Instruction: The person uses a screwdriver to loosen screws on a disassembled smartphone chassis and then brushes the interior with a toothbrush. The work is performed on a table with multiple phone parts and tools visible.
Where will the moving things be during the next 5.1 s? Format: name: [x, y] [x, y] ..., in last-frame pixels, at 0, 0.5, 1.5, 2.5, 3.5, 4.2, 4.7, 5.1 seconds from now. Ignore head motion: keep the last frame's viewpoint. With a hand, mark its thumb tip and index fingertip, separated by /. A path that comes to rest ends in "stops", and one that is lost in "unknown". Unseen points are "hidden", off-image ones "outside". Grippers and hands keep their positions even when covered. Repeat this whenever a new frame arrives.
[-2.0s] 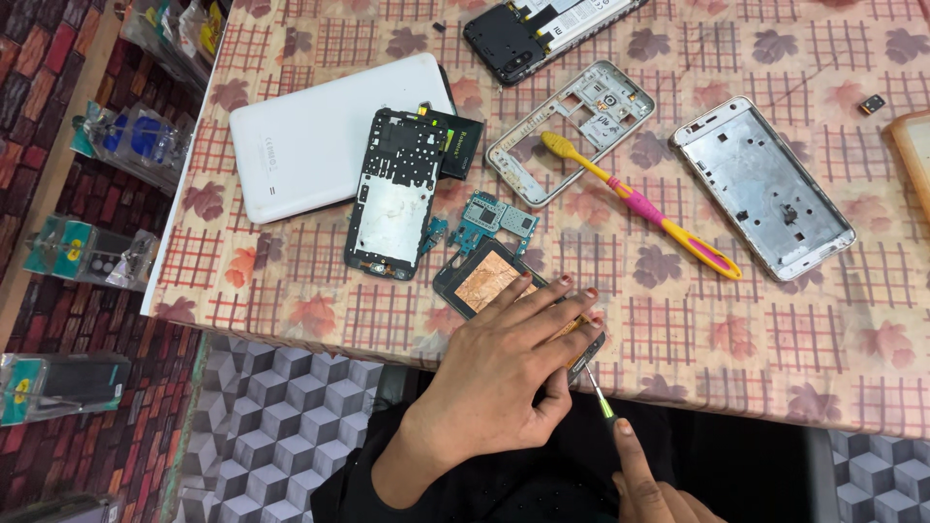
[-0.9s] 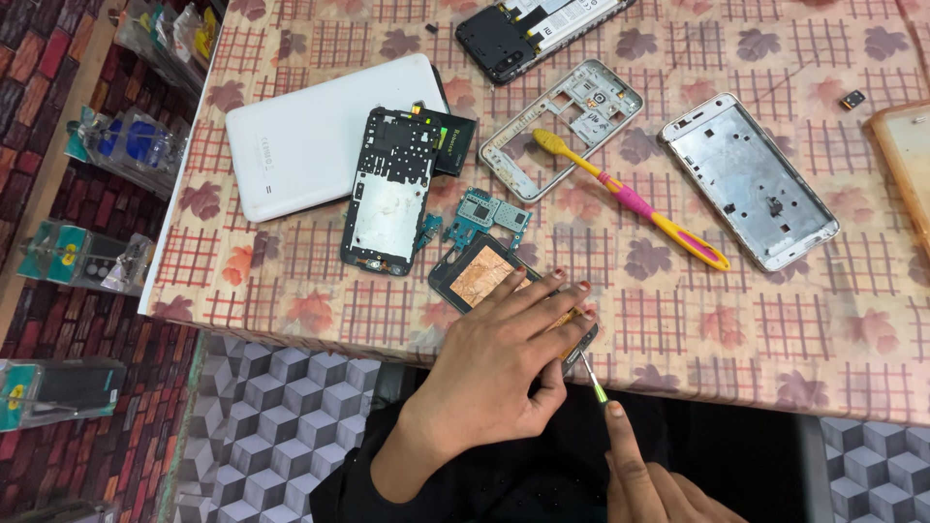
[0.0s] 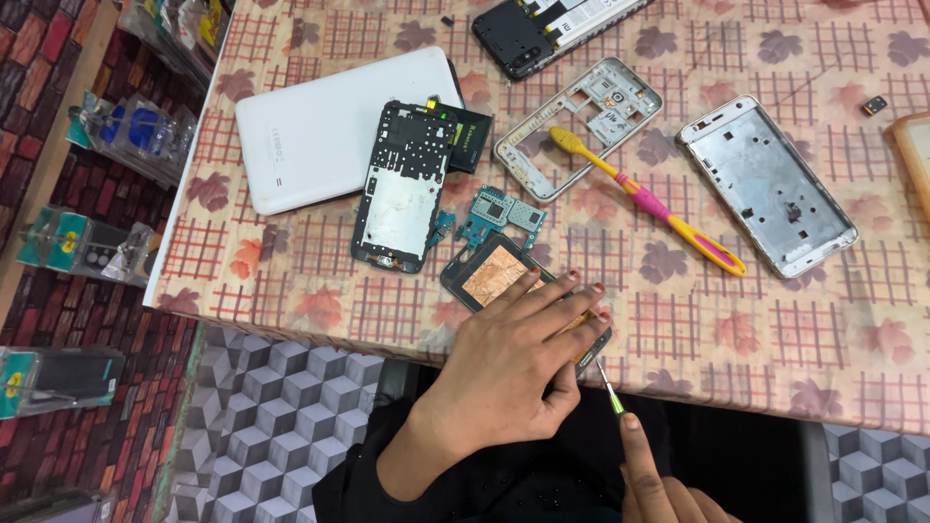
black and green screwdriver: [623, 426] [630, 420] [636, 418] [609, 414] stops
left hand: [566, 367]/[598, 321] [587, 367]/[603, 331] [579, 345]/[613, 316] [622, 340]/[613, 312] [588, 341]/[606, 335] [587, 349]/[605, 340] [585, 339]/[601, 333] [595, 341]/[602, 333]
right hand: [638, 455]/[646, 462] [647, 449]/[647, 410] [650, 441]/[649, 409] [628, 438]/[622, 398] [628, 433]/[619, 394] stops

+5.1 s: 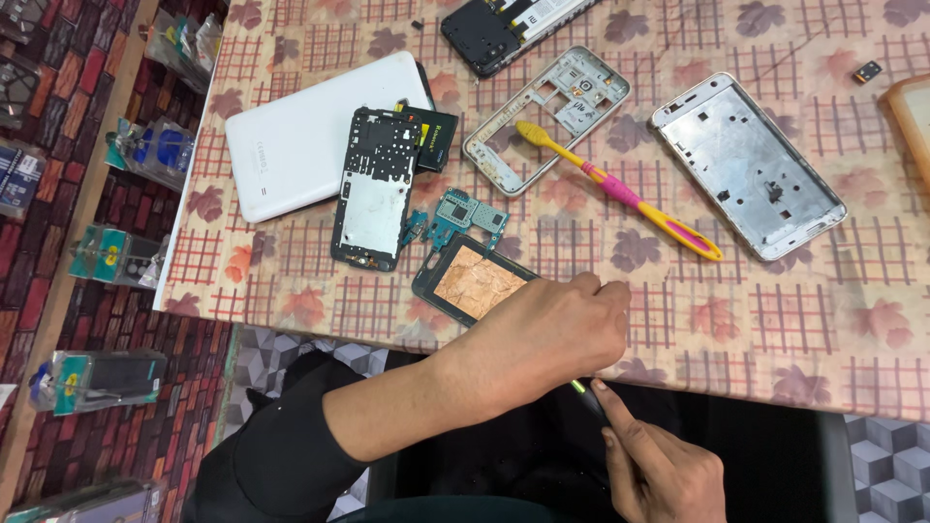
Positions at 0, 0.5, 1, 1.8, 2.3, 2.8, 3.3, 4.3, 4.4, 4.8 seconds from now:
left hand: [566, 334]/[572, 326] [569, 329]/[571, 326] [575, 326]/[575, 321] [565, 342]/[564, 330] [548, 344]/[573, 310] [550, 328]/[574, 310] [575, 327]/[575, 309] [555, 332]/[568, 313] [563, 333]/[569, 316] [580, 330]/[586, 317]

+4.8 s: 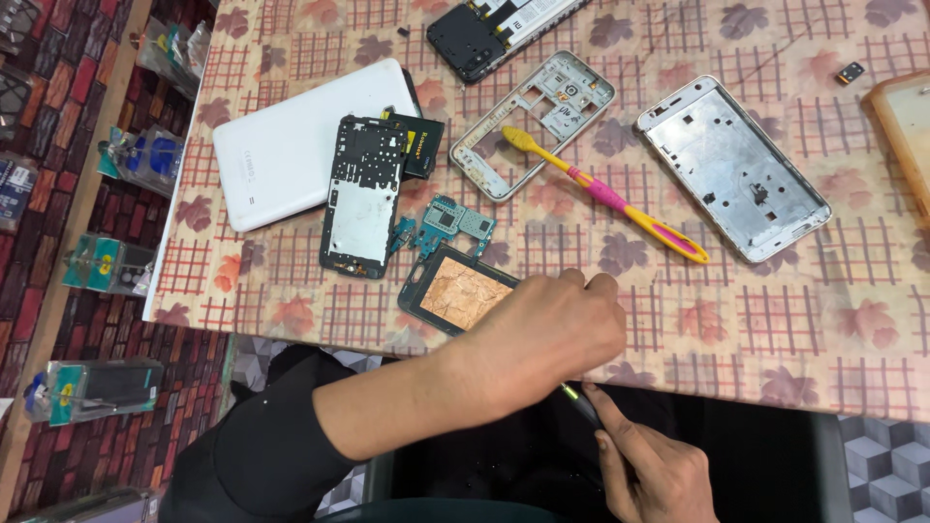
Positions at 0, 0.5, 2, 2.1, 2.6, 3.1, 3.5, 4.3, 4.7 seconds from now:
black and green screwdriver: [587, 411] [588, 412] [591, 415] [590, 416] [588, 415] [586, 414] [606, 406] [591, 399] [585, 395]
left hand: [569, 335]/[575, 321] [552, 327]/[560, 313] [544, 362]/[542, 349] [543, 357]/[542, 347] [553, 338]/[548, 318] [565, 333]/[559, 304] [549, 304]/[547, 289] [559, 293]/[568, 281] [566, 314]/[559, 305]
right hand: [605, 429]/[595, 386] [604, 430]/[596, 387] [603, 429]/[598, 388] [605, 429]/[599, 390] [603, 428]/[597, 388] [602, 431]/[597, 392] [622, 432]/[626, 405] [607, 428]/[605, 398] [601, 428]/[599, 396]

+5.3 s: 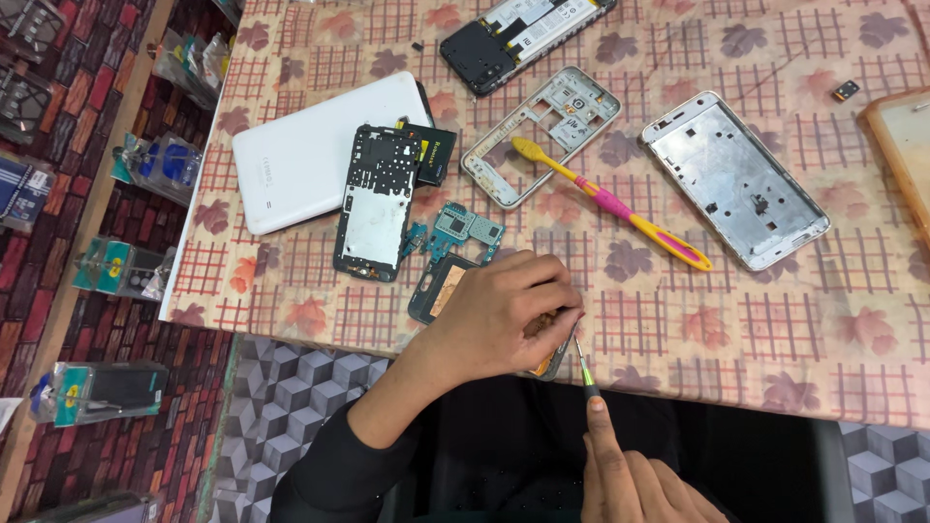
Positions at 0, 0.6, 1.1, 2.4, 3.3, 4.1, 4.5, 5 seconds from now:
black and green screwdriver: [593, 398] [724, 376] [685, 309] [626, 293] [632, 313] [660, 290] [615, 270] [627, 276]
left hand: [575, 318]/[568, 309] [535, 274]/[537, 260] [536, 371]/[536, 343] [549, 367]/[553, 309] [551, 403]/[542, 309] [557, 375]/[548, 301] [556, 375]/[545, 297] [555, 374]/[538, 299]
right hand: [605, 431]/[604, 402] [721, 402]/[753, 380] [678, 335]/[678, 318] [649, 341]/[638, 317] [664, 354]/[652, 330] [667, 339]/[665, 308] [655, 318]/[633, 276] [647, 237]/[633, 196]

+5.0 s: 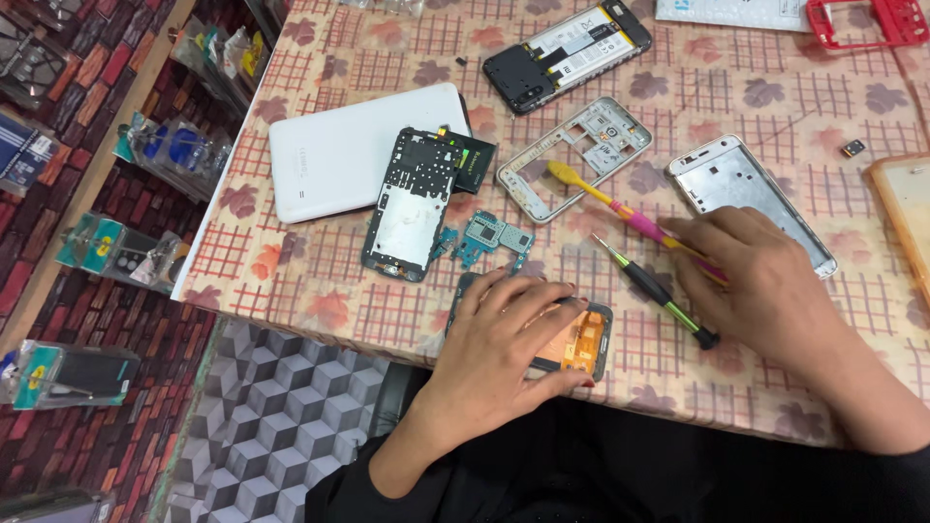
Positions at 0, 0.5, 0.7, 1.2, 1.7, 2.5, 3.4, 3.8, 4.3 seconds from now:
yellow and pink toothbrush: [645, 225] [716, 300] [699, 280] [696, 289] [693, 308] [701, 279] [700, 291] [704, 273] [687, 267]
left hand: [584, 381]/[573, 307] [584, 364]/[546, 324] [580, 363]/[554, 307] [583, 366]/[566, 288] [583, 367]/[572, 287] [583, 364]/[567, 288] [582, 358]/[568, 282] [582, 357]/[561, 283] [583, 356]/[572, 297]
right hand: [679, 259]/[669, 220] [764, 310]/[733, 295] [747, 302]/[726, 288] [735, 301]/[706, 283] [735, 300]/[710, 288] [746, 286]/[727, 272] [749, 291]/[721, 280] [748, 280]/[722, 266] [734, 278]/[717, 261]

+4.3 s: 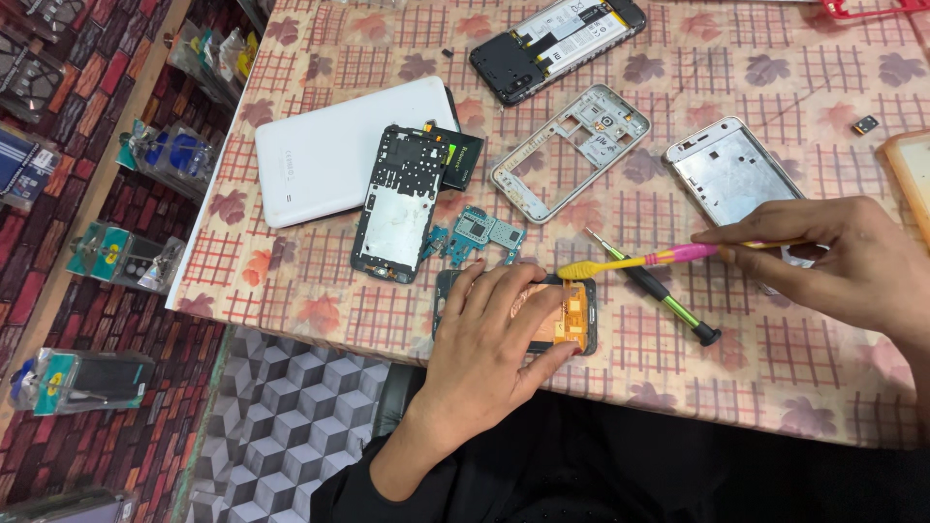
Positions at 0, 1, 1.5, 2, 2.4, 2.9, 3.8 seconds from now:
yellow and pink toothbrush: [686, 253] [674, 254] [679, 255] [698, 274] [684, 304] [696, 289] [720, 308]
left hand: [573, 351]/[560, 291] [573, 349]/[564, 285] [572, 349]/[563, 285] [575, 348]/[538, 275] [576, 364]/[555, 276] [577, 374]/[552, 269] [481, 350]/[459, 303]
right hand: [734, 262]/[716, 245] [728, 272]/[717, 253] [726, 268]/[711, 251] [742, 278]/[723, 269] [725, 299]/[701, 290] [747, 293]/[721, 285] [757, 302]/[735, 292]

